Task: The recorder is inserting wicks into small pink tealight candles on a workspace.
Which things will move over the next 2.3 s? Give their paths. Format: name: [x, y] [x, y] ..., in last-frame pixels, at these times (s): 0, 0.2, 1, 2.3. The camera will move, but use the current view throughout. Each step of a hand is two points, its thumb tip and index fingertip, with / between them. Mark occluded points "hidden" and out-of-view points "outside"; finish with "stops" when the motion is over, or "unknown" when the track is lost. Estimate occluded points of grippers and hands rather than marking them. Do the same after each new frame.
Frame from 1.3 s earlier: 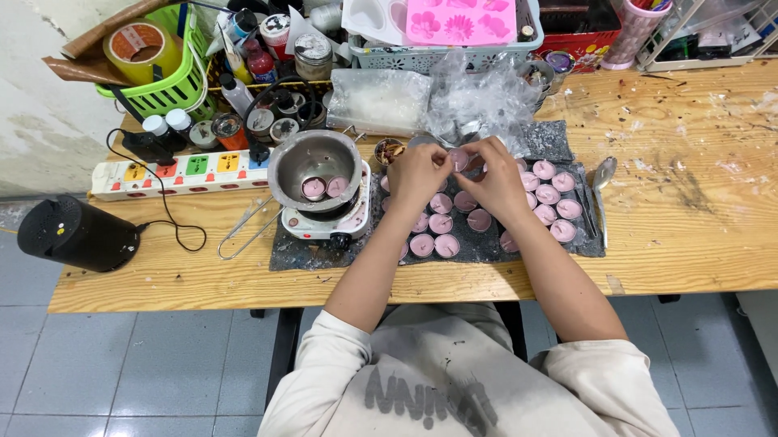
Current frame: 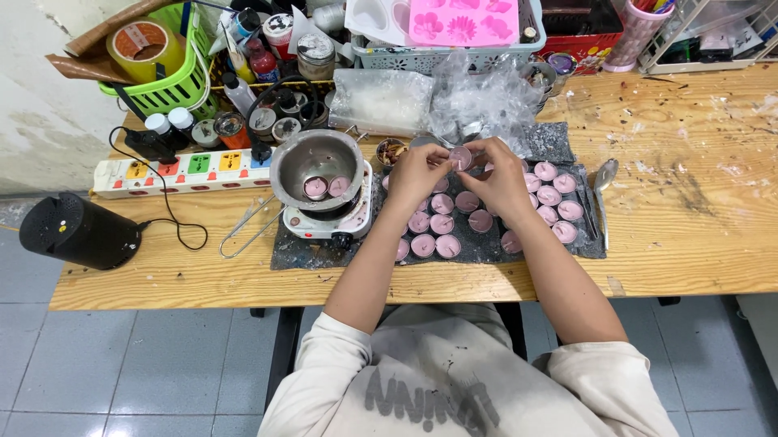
left hand: [455, 164]/[450, 156] [452, 162]/[447, 158] [451, 163]/[447, 159] [425, 145]/[424, 133]

